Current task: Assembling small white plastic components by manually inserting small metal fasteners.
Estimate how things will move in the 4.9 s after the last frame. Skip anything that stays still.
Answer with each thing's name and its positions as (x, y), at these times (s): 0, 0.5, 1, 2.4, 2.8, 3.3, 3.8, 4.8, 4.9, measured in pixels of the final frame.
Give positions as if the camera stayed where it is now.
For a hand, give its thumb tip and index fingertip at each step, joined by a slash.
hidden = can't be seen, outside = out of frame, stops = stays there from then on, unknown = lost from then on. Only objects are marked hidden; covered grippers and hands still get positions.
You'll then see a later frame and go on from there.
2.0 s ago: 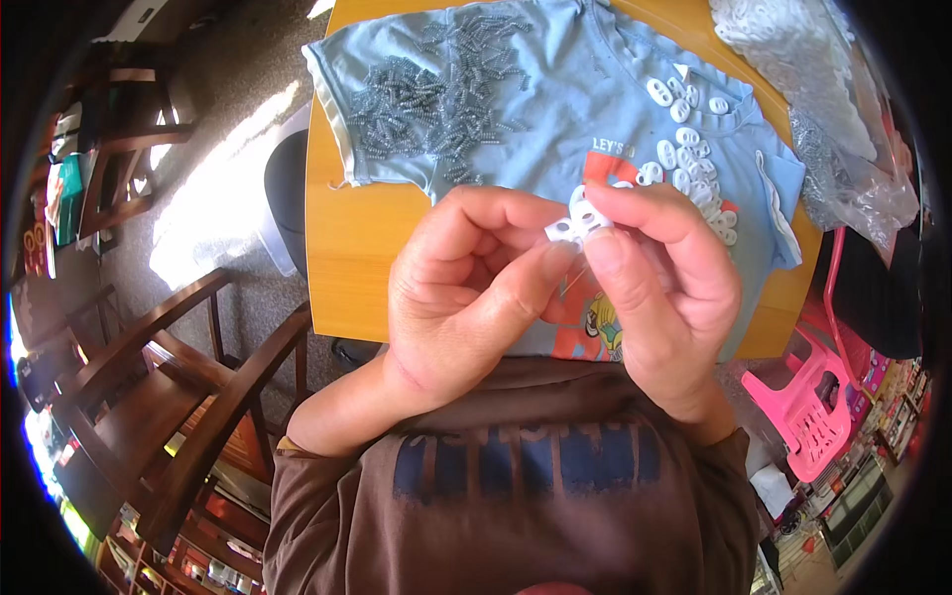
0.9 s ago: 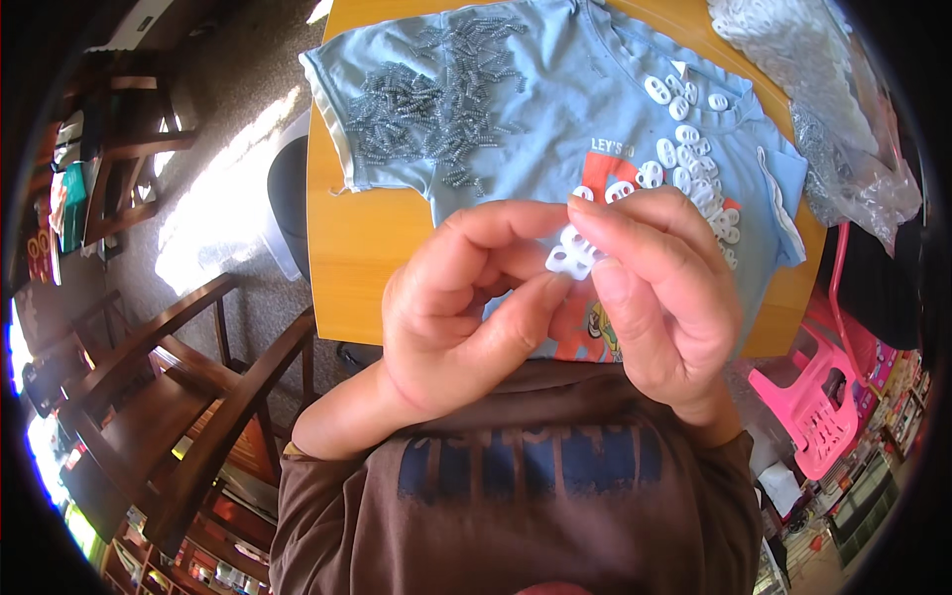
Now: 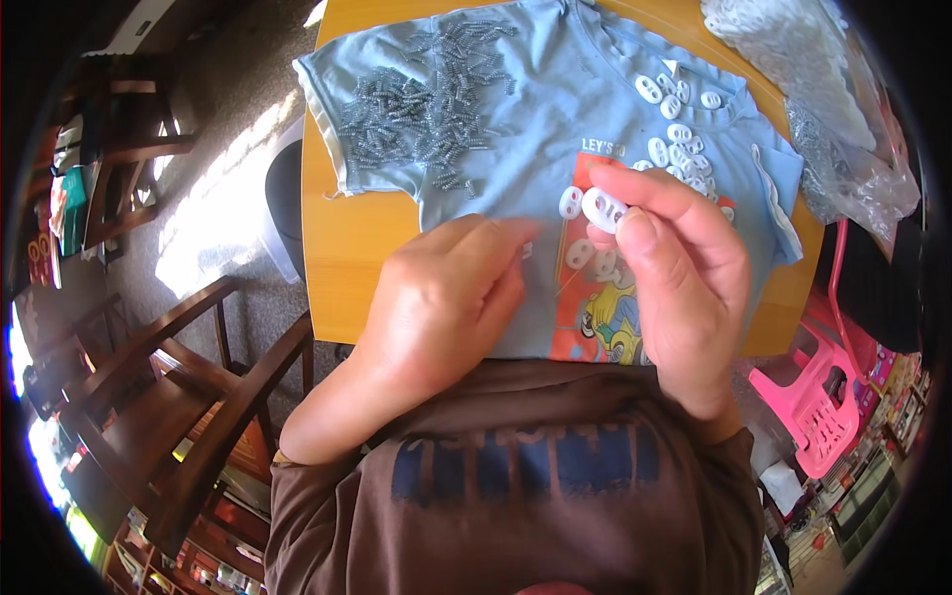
white oval plastic shell: (604, 210) (616, 213) (660, 188) (657, 215) (645, 213) (623, 215) (617, 242) (600, 276) (600, 276)
wooden toothpick: hidden hidden hidden (622, 221) (607, 216) (603, 220) (596, 241) (594, 266) (593, 265)
left hand: (514, 260)/(528, 227) (558, 293)/(566, 271) (560, 284)/(569, 267) (531, 225)/(575, 203) (521, 222)/(564, 206) (527, 227)/(575, 214) (561, 258)/(577, 237) (564, 283)/(583, 269) (566, 281)/(583, 268)
right hand: (636, 219)/(599, 172) (661, 206)/(606, 169) (700, 194)/(654, 152) (700, 215)/(647, 182) (689, 214)/(638, 181) (654, 214)/(617, 184) (640, 221)/(616, 223) (601, 269)/(616, 258) (600, 270)/(615, 255)

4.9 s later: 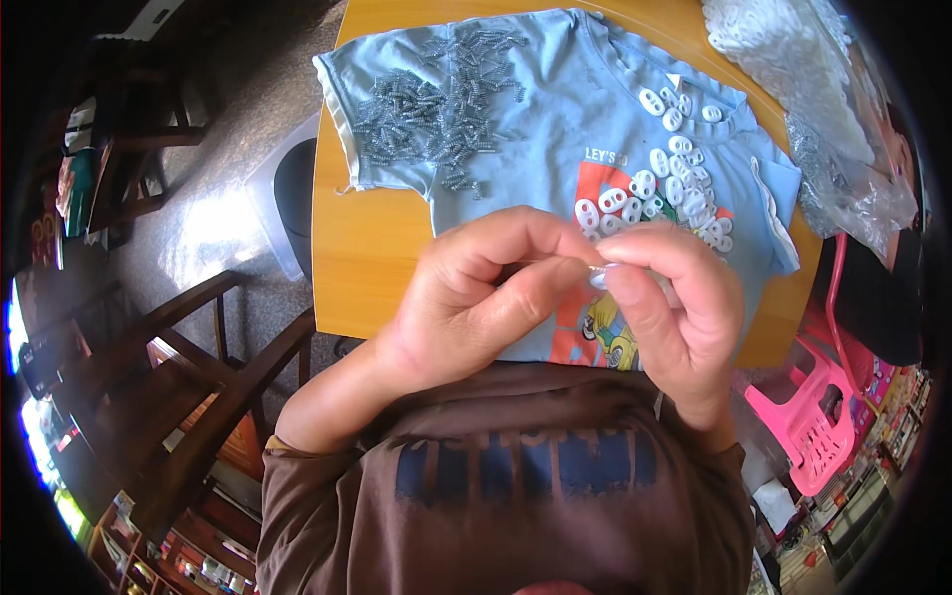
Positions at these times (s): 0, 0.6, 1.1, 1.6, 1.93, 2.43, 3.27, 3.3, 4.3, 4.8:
white oval plastic shell: (599, 277) (625, 275) (645, 273) (639, 276) (638, 289) hidden hidden hidden hidden (597, 336)
white two-hole plastic insert: (530, 242) (530, 242) (530, 242) (536, 244) (549, 253) (581, 264) (579, 264) (578, 264) (552, 263) (517, 336)
small metal spring: (604, 266) (605, 255) (644, 247) (633, 245) (620, 253) (596, 265) hidden hidden (572, 261) (538, 325)
wooden toothpick: (593, 266) (588, 256) (492, 240) hidden hidden hidden hidden hidden hidden hidden
left hand: (567, 281)/(584, 269) (550, 263)/(568, 252) (459, 258)/(474, 237) (513, 266)/(528, 232) (530, 270)/(538, 253) (571, 282)/(562, 256) (562, 283)/(560, 265) (562, 283)/(559, 265) (530, 267)/(535, 253) (491, 331)/(499, 319)
right hand: (600, 270)/(615, 257) (601, 276)/(597, 262) (664, 240)/(638, 240) (658, 232)/(629, 244) (647, 247)/(621, 267) (617, 270)/(599, 263) (596, 272)/(599, 263) (596, 271)/(599, 262) (594, 276)/(578, 254) (606, 347)/(595, 313)

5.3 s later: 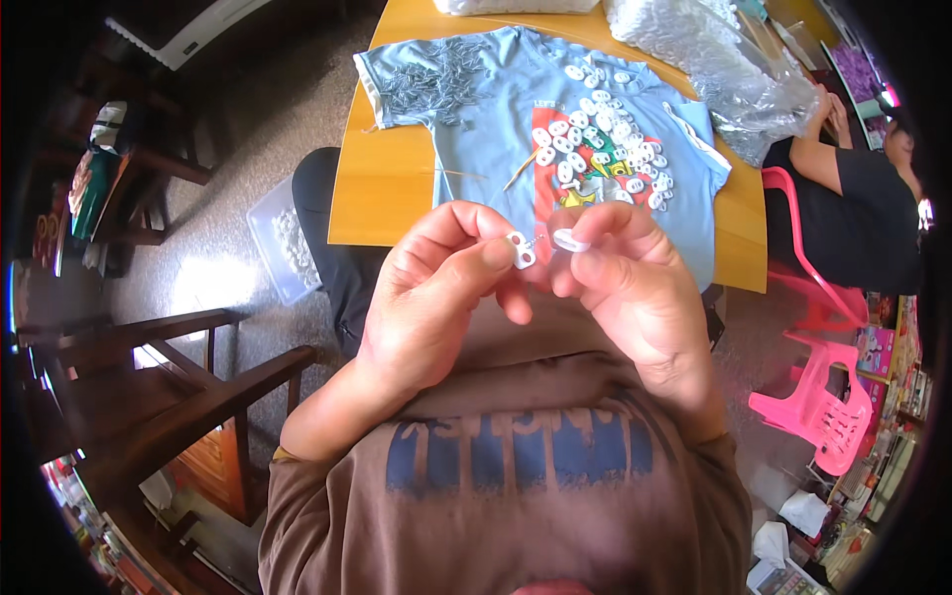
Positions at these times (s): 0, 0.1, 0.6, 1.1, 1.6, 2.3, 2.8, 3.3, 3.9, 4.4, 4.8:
white oval plastic shell: (571, 241) (585, 249) (588, 242) (604, 252) (597, 271) (592, 271) (581, 276) (592, 283) (602, 302) (599, 307) (598, 309)
white two-hole plastic insert: (521, 250) (531, 263) (555, 274) (560, 281) (561, 282) (568, 285) (569, 289) (582, 299) (592, 318) stops
small metal spring: (537, 241) (548, 255) (570, 266) (575, 273) (576, 276) (580, 280) hidden hidden hidden hidden hidden
left hand: (494, 236)/(504, 237) (507, 252)/(517, 250) (536, 268)/(539, 268) (538, 271)/(539, 268) (543, 276)/(543, 271) (549, 283)/(547, 277) (550, 284)/(550, 259) (555, 318)/(570, 253) (568, 338)/(572, 281) (571, 340)/(573, 286) (570, 338)/(570, 309)
right hand: (590, 255)/(582, 228) (595, 268)/(589, 241) (608, 265)/(591, 241) (615, 281)/(613, 257) (606, 289)/(590, 241) (595, 285)/(589, 247) (589, 288)/(580, 243) (576, 317)/(583, 243) (595, 343)/(583, 265) (603, 339)/(580, 268) (602, 327)/(580, 276)

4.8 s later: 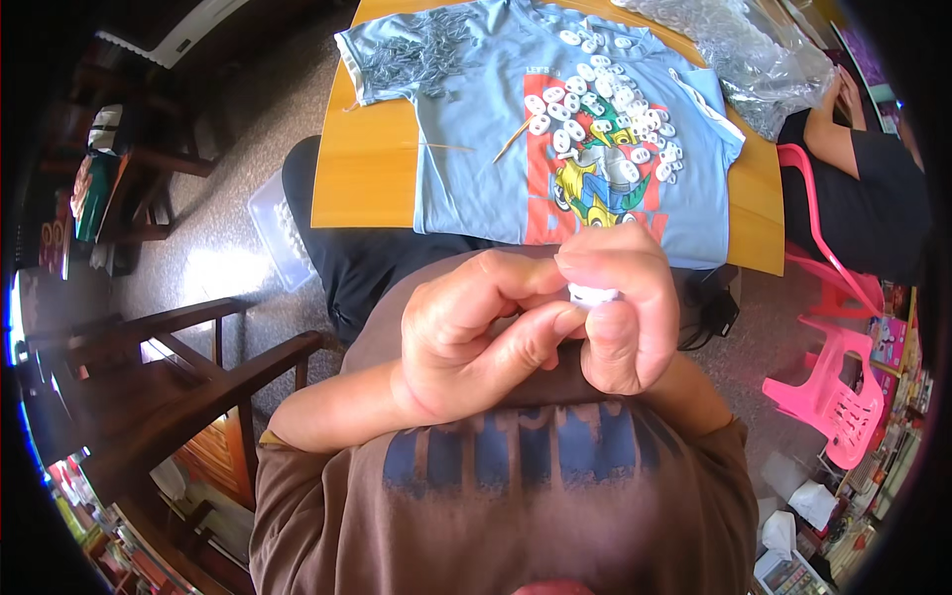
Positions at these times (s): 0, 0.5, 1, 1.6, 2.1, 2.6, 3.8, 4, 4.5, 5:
white oval plastic shell: (592, 292) (577, 296) (501, 207) hidden hidden hidden hidden hidden hidden hidden
white two-hole plastic insert: (586, 302) (575, 308) (500, 213) hidden hidden hidden hidden hidden hidden hidden
small metal spring: hidden hidden hidden hidden hidden hidden hidden (553, 102) (569, 101) (535, 138)
left hand: (562, 324)/(562, 291) (549, 325)/(544, 281) (478, 215)/(486, 198) (232, 212)/(217, 209) (426, 77)/(438, 56) (454, 87)/(466, 70) (522, 128)/(545, 95) (524, 122)/(550, 85) (519, 138)/(529, 104) (474, 76)/(482, 64)
right hand: (597, 313)/(570, 253) (591, 325)/(559, 255) (519, 230)/(501, 164) (472, 160)/(447, 130) (500, 208)/(479, 164) (510, 198)/(493, 146) (569, 107)/(554, 114) (572, 101)/(556, 110) (575, 105)/(571, 104) (546, 147)/(545, 128)

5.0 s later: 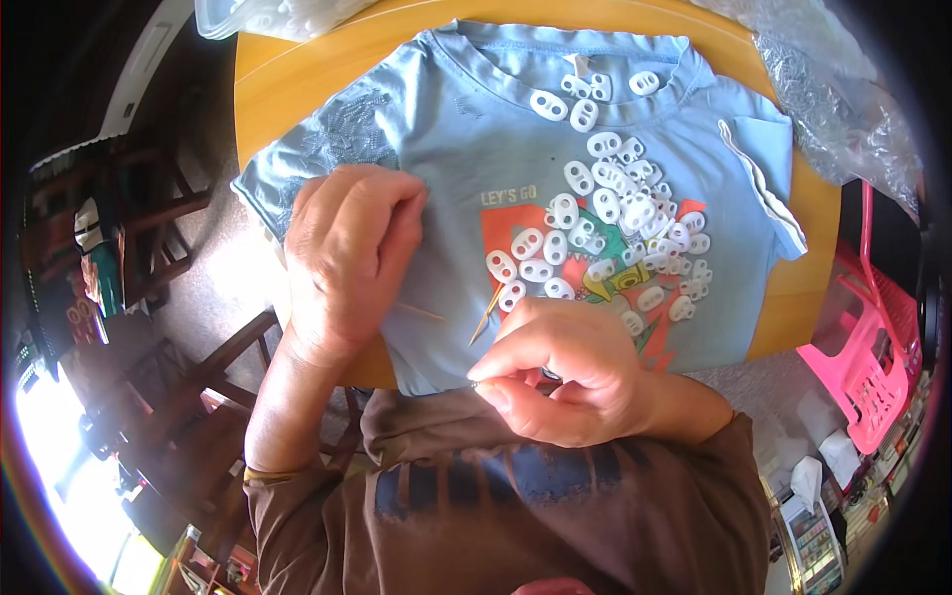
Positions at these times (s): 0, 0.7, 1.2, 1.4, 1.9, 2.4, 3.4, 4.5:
white oval plastic shell: (564, 210) (564, 210) (567, 219) (569, 222) (541, 265) (462, 188) stops
white two-hole plastic insert: hidden hidden hidden hidden (522, 266) (469, 273) (486, 297) (497, 314)
small metal spring: (476, 384) (467, 392) (469, 384) (473, 382) (534, 307) (556, 286) (512, 301) (508, 313)
left hand: (407, 196)/(409, 187) (533, 226)/(563, 190) (546, 231)/(567, 206) (550, 230)/(568, 210) (502, 288)/(523, 244) (451, 276)/(447, 253) (478, 314)/(485, 277) (473, 329)/(488, 305)
right hand: (495, 378)/(487, 371) (488, 394)/(498, 386) (491, 387)/(491, 376) (497, 386)/(495, 375) (541, 315)/(540, 298) (561, 293)/(561, 274) (522, 309)/(521, 294) (513, 317)/(516, 301)

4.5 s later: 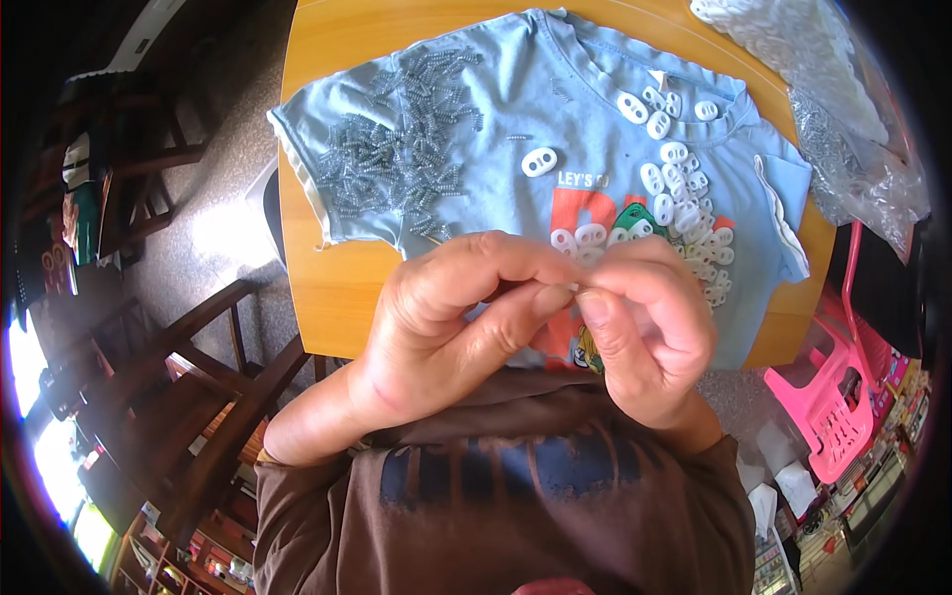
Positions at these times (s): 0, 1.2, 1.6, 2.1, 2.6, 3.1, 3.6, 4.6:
white oval plastic shell: (538, 161) (538, 161) (538, 161) (516, 193) (525, 250) (504, 257) (497, 261) (500, 310)
white two-hole plastic insert: (573, 287) (567, 287) (473, 258) (451, 275) (498, 284) (498, 275) (504, 273) (522, 318)
small metal spring: (579, 289) (573, 288) (493, 258) (470, 270) (518, 278) (516, 268) hidden hidden
left hand: (546, 301)/(563, 278) (539, 311)/(547, 278) (455, 274)/(464, 216) (433, 285)/(446, 247) (486, 296)/(490, 267) (487, 283)/(489, 260) (488, 290)/(490, 229) (496, 346)/(497, 273)
right hand: (581, 294)/(590, 277) (578, 300)/(585, 281) (573, 196)/(570, 153) (540, 201)/(542, 181) (569, 230)/(536, 209) (555, 262)/(528, 225) (530, 267)/(521, 238) (519, 355)/(499, 273)

